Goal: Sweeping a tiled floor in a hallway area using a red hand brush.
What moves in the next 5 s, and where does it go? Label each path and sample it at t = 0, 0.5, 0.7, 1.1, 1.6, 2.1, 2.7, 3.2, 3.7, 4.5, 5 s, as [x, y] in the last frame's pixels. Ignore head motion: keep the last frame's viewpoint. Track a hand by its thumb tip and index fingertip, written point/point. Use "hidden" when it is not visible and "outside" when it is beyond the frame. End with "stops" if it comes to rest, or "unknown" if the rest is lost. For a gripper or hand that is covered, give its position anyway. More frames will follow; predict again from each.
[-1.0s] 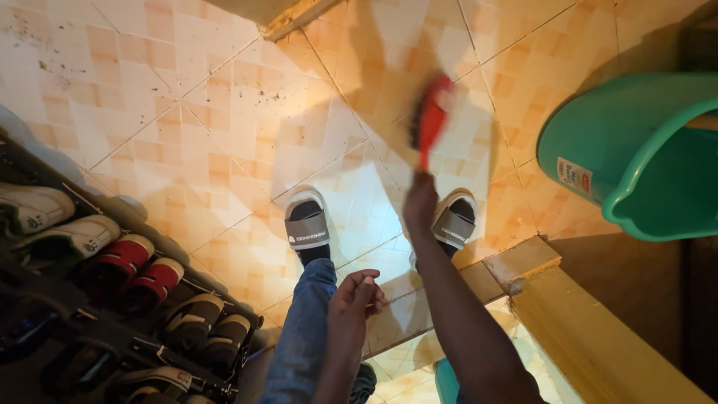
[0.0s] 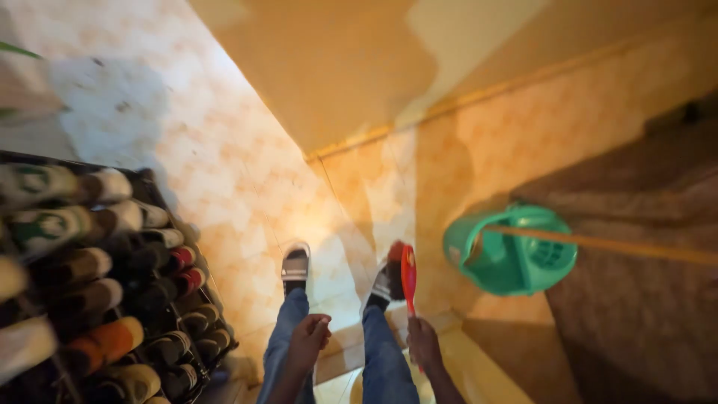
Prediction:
red hand brush: [408, 283] [378, 300] [373, 308] [315, 322] [346, 289] [297, 258] [359, 211] [302, 199] [326, 226] [333, 222] [254, 160]
left hand: [325, 319]/[330, 320] [311, 352]/[318, 357] unknown
right hand: [411, 313]/[409, 331] [397, 340]/[402, 353] [382, 353]/[381, 359] [318, 379]/[320, 379] [354, 326]/[362, 340] [304, 293]/[308, 310] [359, 228]/[362, 237] [301, 215]/[300, 224] [316, 242]/[313, 252] [319, 243]/[319, 246] [258, 183]/[258, 190]

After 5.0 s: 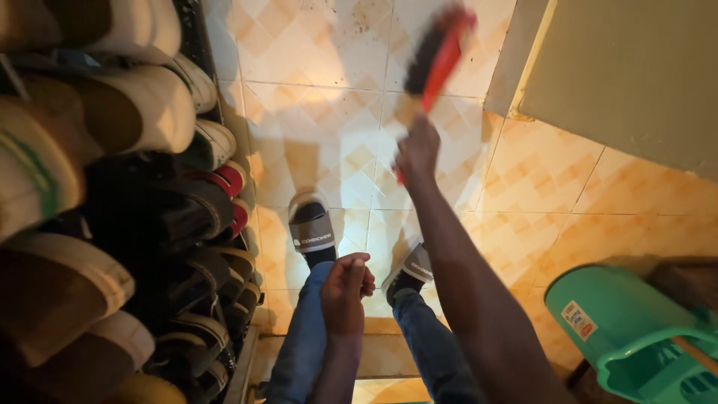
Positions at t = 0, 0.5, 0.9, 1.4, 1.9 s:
red hand brush: [438, 67] [343, 125] [308, 189] [275, 58] [266, 57]
left hand: [358, 263]/[365, 260] [307, 269]/[309, 262] [315, 263]/[319, 255] [332, 264]/[333, 257] [335, 257]/[340, 252]
right hand: [421, 119]/[410, 128] [326, 172]/[327, 165] [341, 205]/[356, 201] [316, 93]/[339, 90] [298, 79]/[323, 77]

